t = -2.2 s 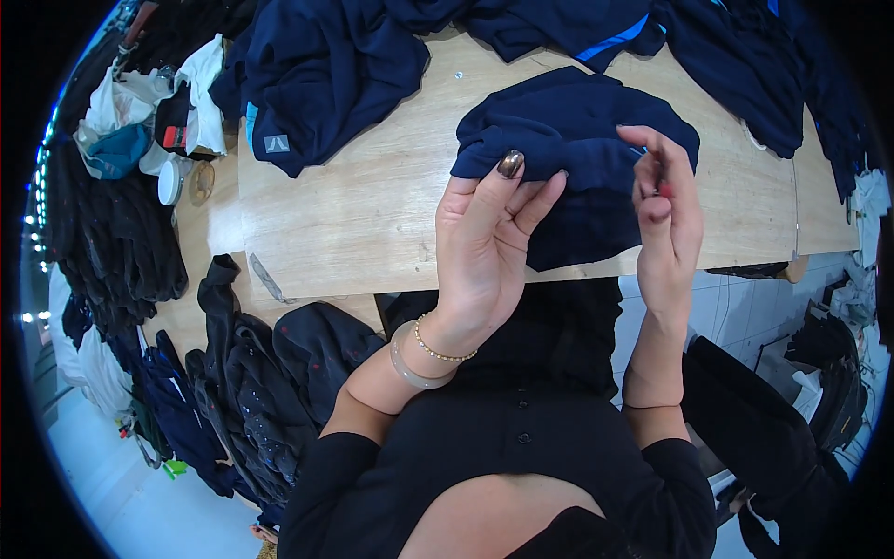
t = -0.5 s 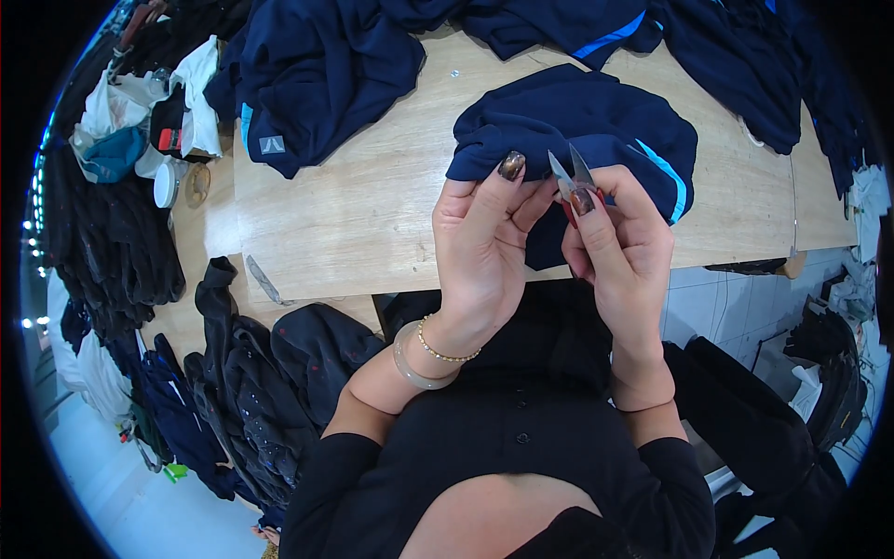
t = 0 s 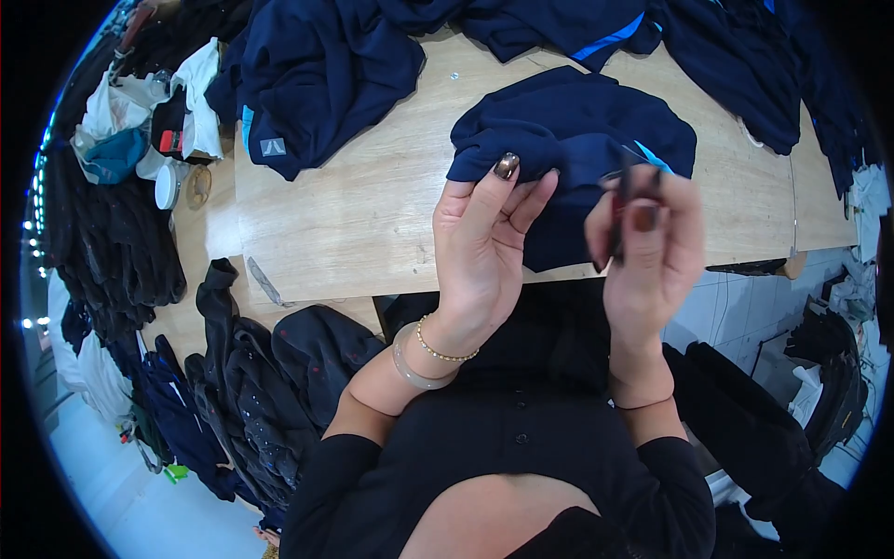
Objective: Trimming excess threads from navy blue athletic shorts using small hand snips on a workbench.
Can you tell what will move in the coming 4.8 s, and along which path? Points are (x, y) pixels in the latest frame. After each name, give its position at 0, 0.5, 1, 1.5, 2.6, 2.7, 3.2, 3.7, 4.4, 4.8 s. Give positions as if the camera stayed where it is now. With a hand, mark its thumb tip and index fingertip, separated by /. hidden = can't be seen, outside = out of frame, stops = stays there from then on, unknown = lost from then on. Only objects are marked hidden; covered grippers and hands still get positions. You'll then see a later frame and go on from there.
red-handled thread snips: (631, 193) (606, 171) (595, 163) (636, 172) (613, 182) (615, 194) (666, 198) (630, 109) (585, 163) (586, 163)
left hand: (497, 172)/(512, 151) (495, 170)/(507, 147) (500, 173)/(511, 149) (491, 159)/(510, 145) (486, 167)/(505, 148) (493, 173)/(507, 152) (548, 199)/(549, 157) (510, 171)/(528, 170) (491, 155)/(525, 151) (492, 153)/(526, 149)
right hand: (635, 208)/(616, 170) (591, 184)/(610, 151) (588, 171)/(604, 143) (609, 188)/(620, 152) (578, 193)/(593, 157) (589, 189)/(596, 165) (615, 178)/(614, 189) (623, 120)/(617, 120) (572, 186)/(593, 145) (572, 184)/(593, 145)

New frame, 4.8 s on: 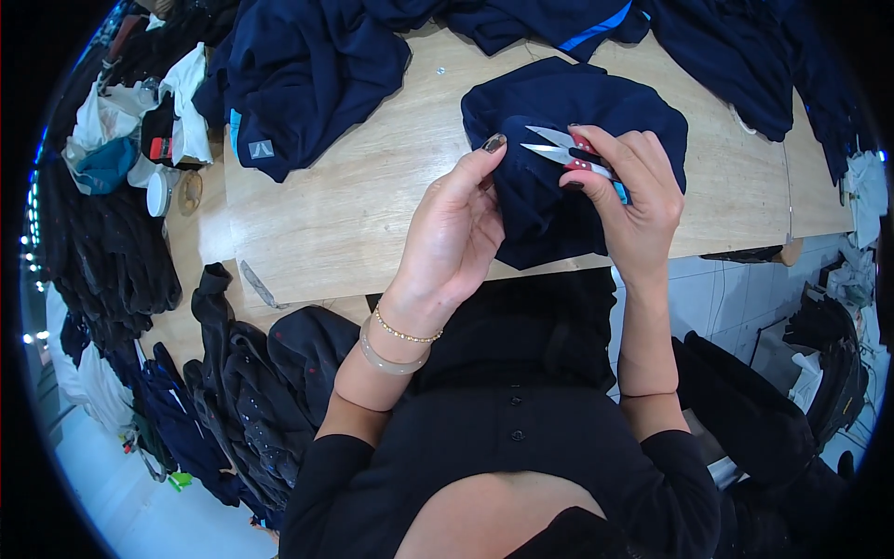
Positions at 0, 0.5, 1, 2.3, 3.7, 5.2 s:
navy athletic shorts with light blue stripes: (566, 154) (562, 158) (533, 164) (450, 110) (516, 115) (466, 150)
red-handled thread snips: (574, 152) (576, 144) (713, 165) (849, 145) hidden (674, 91)
left hand: (479, 146)/(513, 140) (481, 146)/(512, 142) (325, 152)/(331, 148) (98, 139)/(94, 121) (277, 133)/(296, 134) (246, 156)/(240, 159)
right hand: (560, 174)/(580, 134) (560, 166)/(580, 135) (688, 157)/(692, 154) (828, 135)/(824, 116) (713, 184)/(713, 177) (647, 89)/(642, 97)

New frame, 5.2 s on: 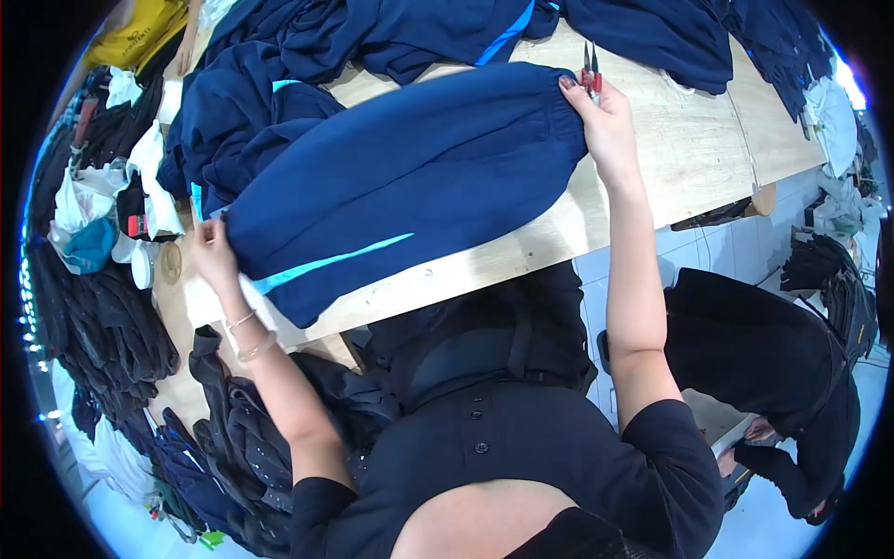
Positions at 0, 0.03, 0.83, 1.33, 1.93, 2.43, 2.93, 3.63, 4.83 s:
navy athletic shorts with light blue stripes: (405, 182) (403, 182) (385, 184) (382, 190) (380, 191) (387, 189) (376, 190) (376, 191) (361, 200)
red-handled thread snips: (591, 75) (586, 74) (561, 96) (595, 157) (554, 191) (599, 137) (571, 144) (565, 119) (479, 146)
left hand: (217, 219)/(212, 222) (222, 213)/(217, 214) (521, 166)/(530, 156) (501, 146)/(503, 153) (507, 151)/(511, 161) (416, 160)/(429, 153) (457, 188)/(426, 149) (426, 161)/(429, 158) (418, 152)/(425, 148)
right hand: (562, 80)/(560, 90) (562, 81)/(560, 92) (540, 101)/(526, 107) (586, 159)/(600, 158) (546, 203)/(576, 204) (576, 143)/(589, 147) (556, 145)/(572, 150) (553, 121)/(571, 121) (480, 154)/(494, 139)

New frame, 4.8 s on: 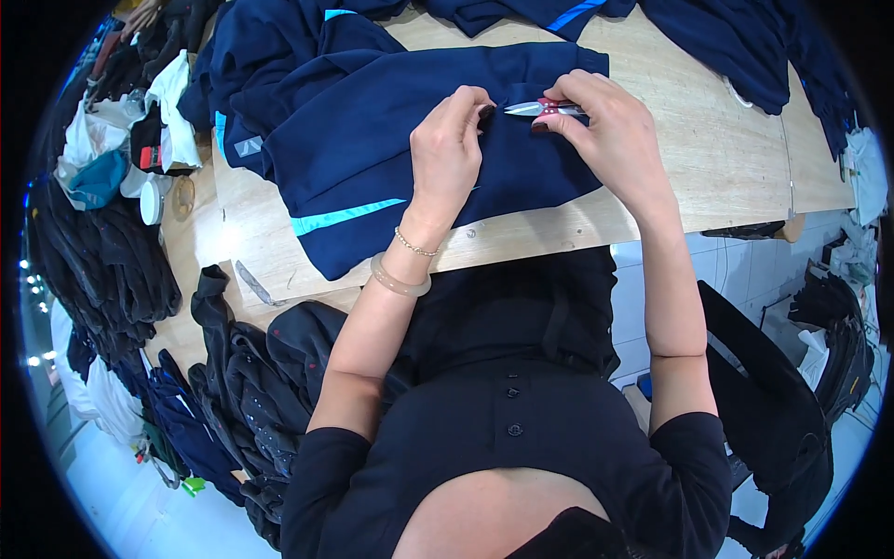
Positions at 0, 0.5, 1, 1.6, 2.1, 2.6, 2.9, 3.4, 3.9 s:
navy athletic shorts with light blue stripes: (405, 147) (397, 145) (428, 145) (418, 145) (442, 142) (450, 129) (456, 121) (514, 102) (545, 104)
red-handled thread snips: (545, 109) (534, 107) (540, 101) (576, 79) (570, 73) (557, 102) (470, 113) (719, 34) (743, 82)
left hand: (474, 105)/(483, 102) (472, 107)/(477, 103) (291, 207)/(300, 207) (269, 195)/(285, 183) (254, 174)/(267, 165) (313, 141)/(326, 135) (355, 112)/(372, 114) (421, 180)/(406, 158) (390, 119)/(385, 98)
right hand: (544, 118)/(561, 105) (533, 118)/(547, 100) (543, 109)/(541, 109) (577, 86)/(572, 87) (570, 80)/(567, 82) (520, 105)/(537, 113) (427, 141)/(411, 102) (656, 4)/(649, 2) (709, 61)/(707, 67)

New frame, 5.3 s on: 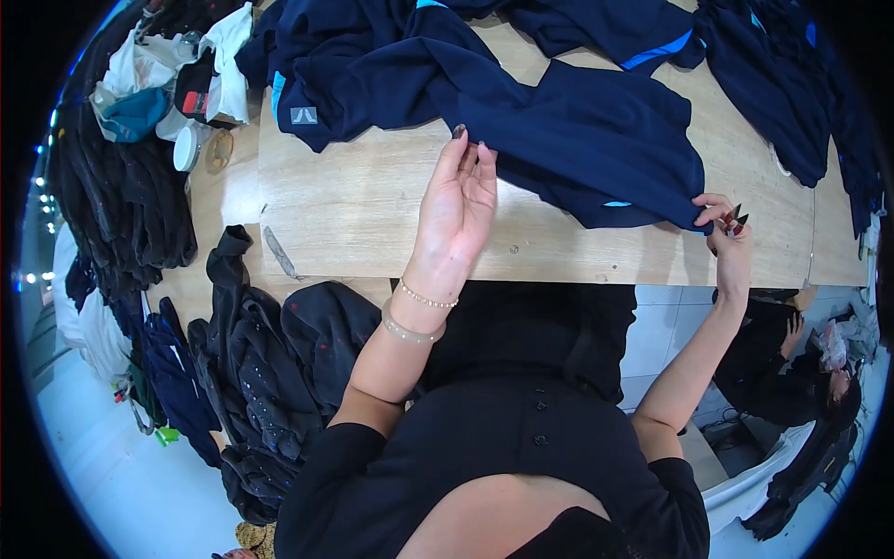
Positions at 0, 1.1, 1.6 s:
navy athletic shorts with light blue stripes: (573, 140) (590, 138) (598, 132)
red-handled thread snips: (733, 222) (639, 209) (616, 198)
left hand: (459, 134)/(471, 130) (523, 154)/(534, 138) (524, 158)/(537, 137)
right hand: (711, 232)/(703, 219) (613, 215)/(643, 197) (590, 205)/(622, 191)

